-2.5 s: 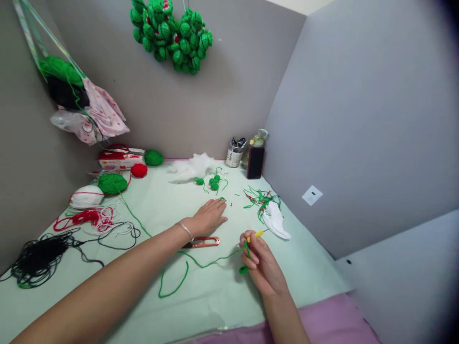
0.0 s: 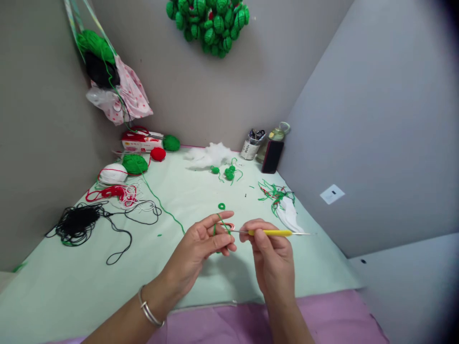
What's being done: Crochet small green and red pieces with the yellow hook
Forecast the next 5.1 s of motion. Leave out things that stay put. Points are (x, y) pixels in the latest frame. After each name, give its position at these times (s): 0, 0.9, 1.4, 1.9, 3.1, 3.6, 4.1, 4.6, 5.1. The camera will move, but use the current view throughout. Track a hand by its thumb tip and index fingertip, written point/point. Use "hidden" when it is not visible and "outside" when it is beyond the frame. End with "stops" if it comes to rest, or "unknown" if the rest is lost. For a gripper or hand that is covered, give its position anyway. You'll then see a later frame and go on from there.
yellow crochet hook: (271, 232) (266, 214) (270, 227) (265, 232) (258, 254) (249, 236) (266, 249) (268, 240) (267, 248)
green crochet piece with chain stem: (219, 250) (244, 235) (242, 257) (234, 269) (223, 265) (228, 271) (234, 277) (242, 283) (237, 282)
small green crochet ring: (222, 206) (224, 210) (223, 232) (214, 236) (216, 236) (209, 237) stops
left hand: (236, 234)/(234, 214) (229, 213)/(232, 213) (223, 228)/(225, 224) (216, 231)/(214, 229) (214, 231)/(216, 237) (210, 230)/(209, 239) (215, 234)/(212, 244) (214, 242)/(215, 249) (215, 240)/(217, 238)
right hand: (255, 228)/(245, 229) (261, 207)/(256, 209) (257, 222)/(248, 224) (251, 227)/(243, 230) (232, 243)/(223, 236) (239, 228)/(228, 225) (240, 241)/(230, 241) (244, 239)/(233, 243) (242, 243)/(230, 245)

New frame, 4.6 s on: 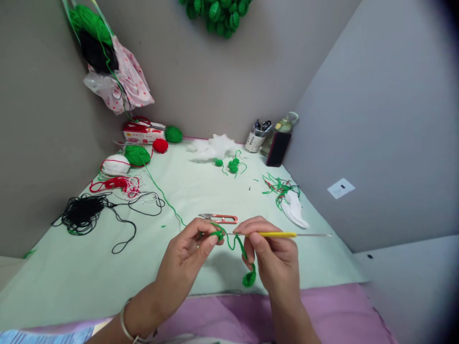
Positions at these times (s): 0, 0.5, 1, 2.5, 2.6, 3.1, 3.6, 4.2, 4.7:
yellow crochet hook: (277, 234) (276, 242) (270, 256) (262, 228) (269, 235) (234, 291) (284, 227) (257, 235) (254, 226)
green crochet piece with chain stem: (249, 277) (244, 275) (230, 269) (244, 282) (239, 277) (229, 251) (221, 231) (221, 262) (218, 262)
small green crochet ring: (218, 235) (216, 232) (224, 233) (223, 246) (222, 237) (217, 229) (199, 230) (220, 250) (220, 251)
left hand: (220, 234)/(220, 242) (221, 233)/(222, 231) (218, 230)/(212, 214) (214, 238)/(229, 233) (218, 236)/(220, 205) (214, 225)/(205, 199) (202, 222)/(200, 199) (216, 247)/(217, 217) (215, 248)/(217, 216)
right hand: (251, 232)/(240, 236) (249, 237)/(237, 238) (242, 238)/(232, 235) (243, 228)/(230, 234) (241, 232)/(228, 234) (217, 248)/(203, 238) (264, 224)/(252, 230) (229, 233)/(218, 233) (238, 229)/(229, 230)

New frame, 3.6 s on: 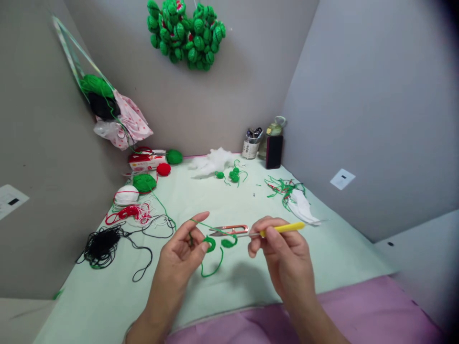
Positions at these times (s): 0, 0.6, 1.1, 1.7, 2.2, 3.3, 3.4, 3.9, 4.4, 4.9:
yellow crochet hook: (283, 228) (259, 240) (256, 232) (262, 230) (272, 244) (272, 268) (272, 269) (275, 276) (250, 298) (258, 300)
green crochet piece with chain stem: (229, 242) (233, 272) (231, 272) (226, 257) (223, 257) (221, 249) (219, 252) (217, 257) (216, 239) (223, 254)
small green crochet ring: (209, 245) (231, 260) (231, 261) (224, 250) (222, 249) (219, 240) (218, 240) (216, 242) (215, 234) (223, 248)
left hand: (210, 237)/(206, 215) (227, 258)/(224, 229) (227, 260)/(224, 228) (222, 252)/(221, 235) (216, 252)/(216, 235) (210, 245)/(214, 232) (211, 245)/(213, 232) (209, 248)/(204, 242) (213, 239)/(209, 237) (223, 245)/(217, 217)
right hand: (265, 229)/(255, 236) (235, 243)/(225, 244) (242, 237)/(235, 240) (250, 232)/(241, 240) (246, 246)/(234, 250) (239, 256)/(229, 250) (239, 256)/(228, 251) (238, 258)/(229, 254) (227, 262)/(213, 255) (234, 266)/(219, 264)

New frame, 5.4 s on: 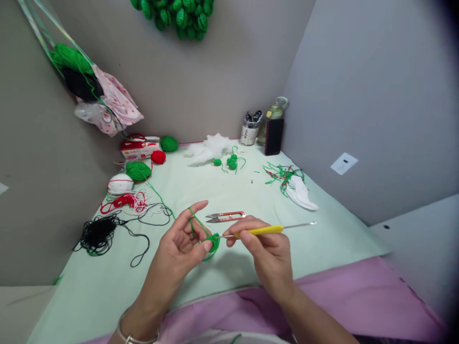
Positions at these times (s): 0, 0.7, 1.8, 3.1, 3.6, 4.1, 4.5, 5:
yellow crochet hook: (264, 230) (255, 233) (264, 255) (257, 230) (252, 232) (245, 283) (260, 247) (266, 245)
green crochet piece with chain stem: (213, 247) (216, 249) (214, 242) (212, 244) (223, 252) (218, 254) (222, 260) (218, 252)
left hand: (213, 237)/(204, 202) (206, 248)/(225, 230) (214, 241)/(202, 209) (205, 242)/(206, 206) (218, 238)/(208, 205) (223, 237)/(211, 207) (224, 237)/(217, 212) (218, 235)/(211, 211)
right hand: (241, 232)/(231, 234) (232, 237)/(224, 248) (230, 250)/(219, 245) (238, 231)/(231, 236) (229, 232)/(221, 235) (223, 252)/(214, 242) (234, 240)/(225, 238) (242, 241)/(232, 238)

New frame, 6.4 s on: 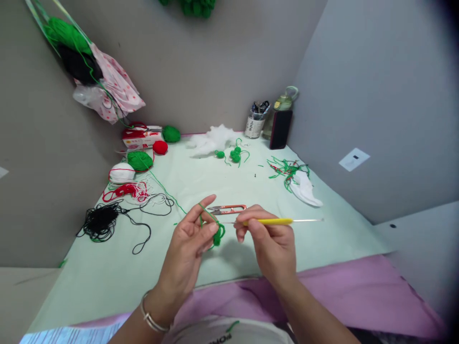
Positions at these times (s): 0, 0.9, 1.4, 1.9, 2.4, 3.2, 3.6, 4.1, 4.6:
yellow crochet hook: (273, 222) (273, 231) (265, 222) (275, 221) (260, 219) (262, 212) (268, 220) (270, 223) (262, 257)
green crochet piece with chain stem: (217, 239) (230, 244) (215, 247) (226, 243) (221, 246) (222, 240) (216, 240) (213, 243) (213, 241)
small green crochet ring: (219, 230) (216, 233) (219, 237) (217, 233) (223, 240) (217, 233) (212, 234) stops
left hand: (222, 221)/(214, 197) (221, 221)/(220, 205) (222, 223)/(216, 202) (220, 220)/(216, 203) (226, 224)/(222, 204) (222, 220)/(218, 207) (217, 217)/(211, 218) (217, 218)/(213, 220) (220, 220)/(209, 222)
right hand: (246, 220)/(232, 222) (243, 223)/(230, 223) (241, 219)/(231, 220) (243, 219)/(232, 221) (239, 217)/(229, 220) (240, 211)/(230, 215) (242, 218)/(232, 221) (242, 218)/(230, 222) (233, 237)/(217, 234)

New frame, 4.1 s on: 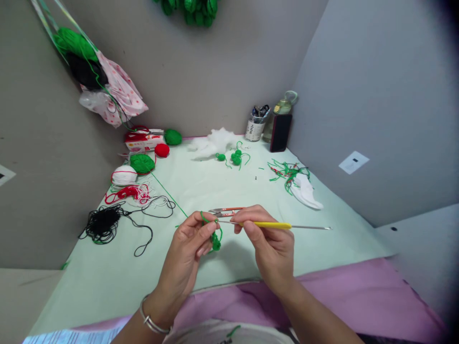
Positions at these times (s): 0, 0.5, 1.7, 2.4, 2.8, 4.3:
yellow crochet hook: (272, 225) (265, 259) (269, 241) (266, 257) (263, 247) (259, 259)
left hand: (220, 220)/(215, 222) (222, 222)/(212, 224) (219, 223)/(211, 224) (219, 222)/(215, 214) (225, 227)/(217, 205) (221, 227)/(203, 197)
right hand: (244, 220)/(232, 224) (235, 239)/(220, 235) (238, 232)/(228, 234) (234, 237)/(224, 235) (234, 233)/(224, 231) (231, 240)/(219, 237)

